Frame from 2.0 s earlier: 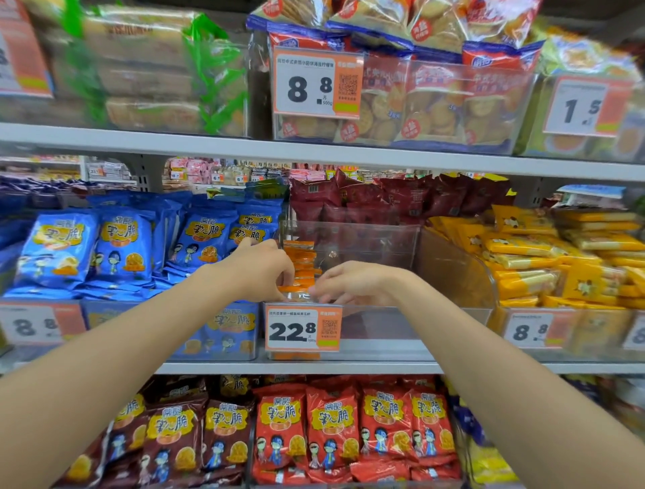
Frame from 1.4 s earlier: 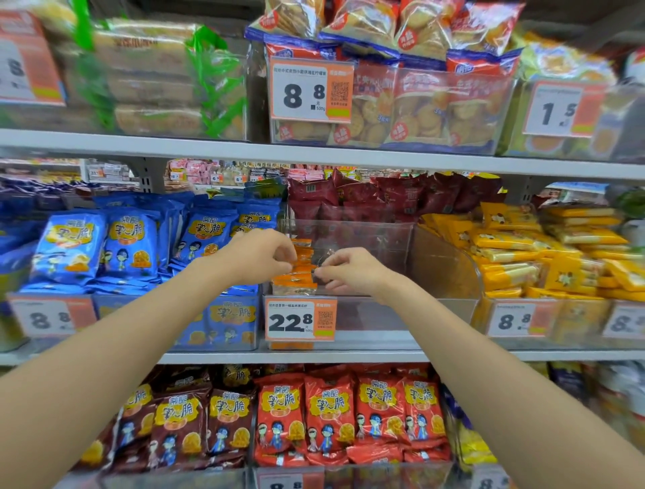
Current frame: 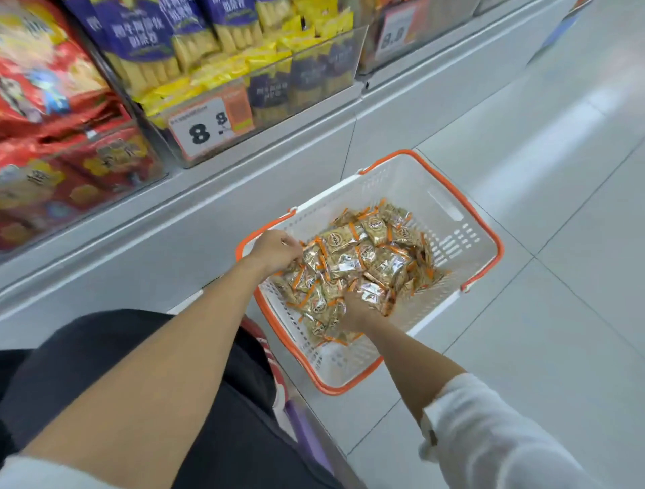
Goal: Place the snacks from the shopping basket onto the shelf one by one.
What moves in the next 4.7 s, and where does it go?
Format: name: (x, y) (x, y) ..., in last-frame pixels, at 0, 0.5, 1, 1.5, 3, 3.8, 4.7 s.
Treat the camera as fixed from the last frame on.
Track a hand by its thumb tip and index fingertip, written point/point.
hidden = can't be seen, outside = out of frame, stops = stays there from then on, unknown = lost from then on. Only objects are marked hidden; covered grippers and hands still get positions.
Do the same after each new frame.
orange-edged seed snack packet: (338, 318) (333, 325) (327, 302) (286, 198) hidden hidden hidden
left hand: (297, 254)/(301, 260) (297, 255)/(302, 261) (299, 248)/(302, 256) (276, 184)/(286, 188) unknown
right hand: (338, 328)/(346, 296) (337, 364)/(327, 320) (325, 298)/(333, 303) (314, 198)/(316, 181) unknown

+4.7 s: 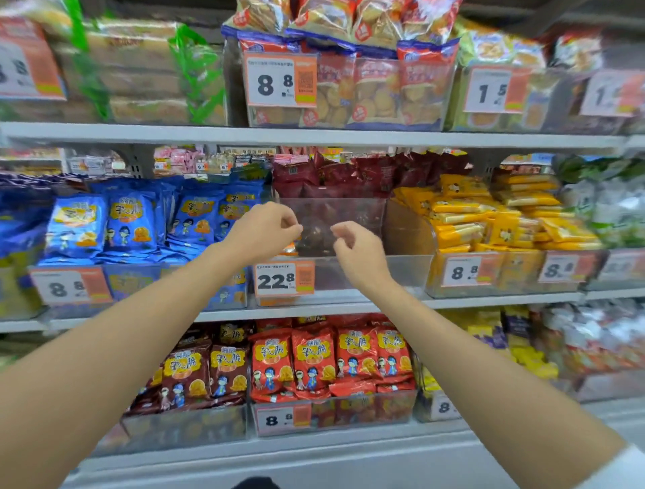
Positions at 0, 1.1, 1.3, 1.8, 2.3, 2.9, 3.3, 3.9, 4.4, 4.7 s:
orange-edged seed snack packet: outside outside outside outside (504, 488) (437, 353) (314, 245) (278, 229) (276, 251) (275, 247)
left hand: (302, 225)/(298, 238) outside outside outside (479, 480)/(484, 479) (429, 326)/(429, 329) (302, 246)/(308, 233) (271, 228)/(276, 218) (273, 243)/(278, 243) (272, 244)/(273, 244)
right hand: (340, 242)/(331, 231) outside outside outside outside/(518, 478) (434, 371)/(430, 359) (319, 260)/(320, 254) (285, 245)/(282, 243) (284, 253)/(294, 257) (288, 228)/(299, 244)

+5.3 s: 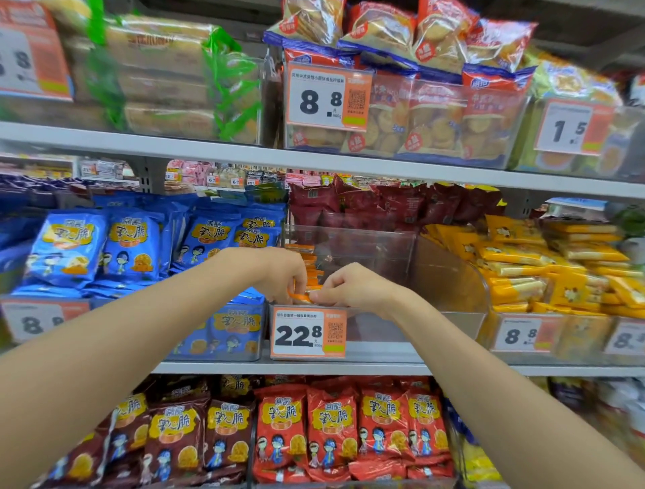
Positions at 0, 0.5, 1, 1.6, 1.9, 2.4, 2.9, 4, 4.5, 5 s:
left hand: (289, 301)/(299, 298) (297, 288)/(299, 287) (289, 299)/(292, 296) (293, 294)/(294, 291) (290, 261)/(298, 266) (282, 255)/(293, 259) (305, 262)/(324, 274) outside outside outside
right hand: (309, 294)/(320, 306) (322, 270)/(325, 296) (314, 302)/(317, 310) (316, 298)/(321, 303) (326, 259)/(321, 281) (339, 243)/(319, 293) (373, 258)/(352, 282) outside outside outside

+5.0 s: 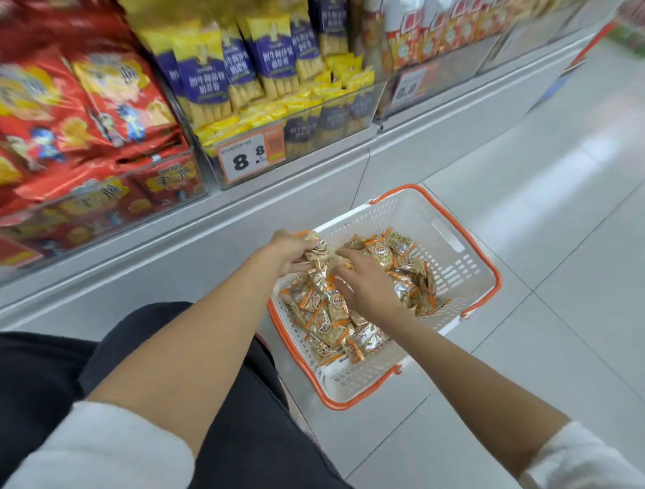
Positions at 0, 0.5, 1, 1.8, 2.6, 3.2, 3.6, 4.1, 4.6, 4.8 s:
orange-edged seed snack packet: (319, 254) (284, 158) outside outside outside outside hidden hidden hidden hidden
left hand: (320, 245)/(315, 244) (265, 158)/(268, 139) outside outside outside outside unknown
right hand: (340, 280)/(336, 268) (299, 197)/(301, 186) outside outside outside outside outside (267, 75)/(258, 66) (368, 307)/(369, 304) (362, 339)/(369, 341)

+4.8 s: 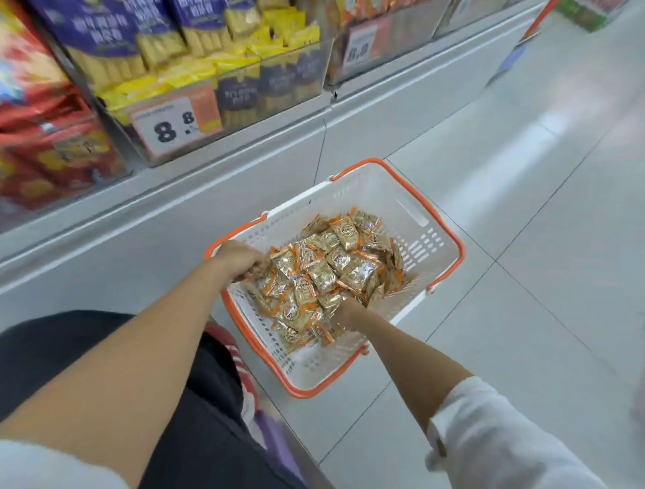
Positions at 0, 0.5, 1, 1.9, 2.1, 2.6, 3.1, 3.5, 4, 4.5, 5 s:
orange-edged seed snack packet: (303, 290) (297, 285) (271, 255) outside hidden hidden outside outside outside outside outside
left hand: (258, 269)/(258, 268) (267, 271)/(270, 274) (280, 250)/(267, 261) outside unknown
right hand: (330, 321)/(338, 321) (310, 327)/(294, 301) (286, 279)/(283, 272) outside unknown

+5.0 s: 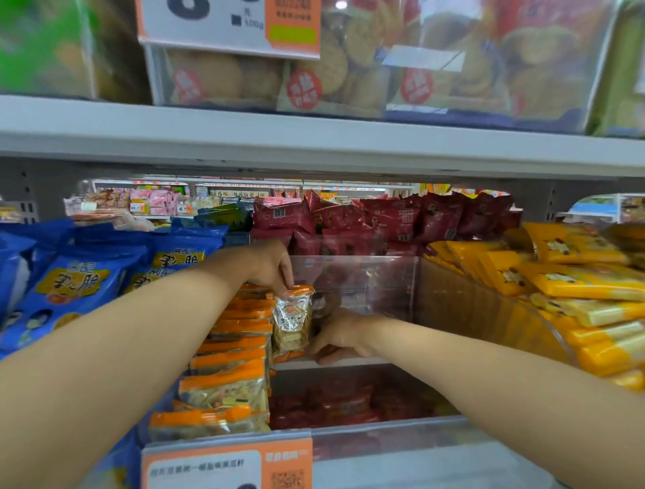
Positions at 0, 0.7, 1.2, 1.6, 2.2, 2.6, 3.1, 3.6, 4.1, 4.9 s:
orange-edged seed snack packet: hidden hidden hidden hidden outside outside outside (536, 383) (316, 321) (297, 331)
left hand: (289, 299)/(293, 288) (352, 293)/(347, 291) outside outside outside outside outside (462, 330)/(453, 267) (300, 291)/(297, 293) (292, 295)/(289, 292)
right hand: (305, 357)/(298, 343) (389, 309)/(385, 294) outside outside unknown

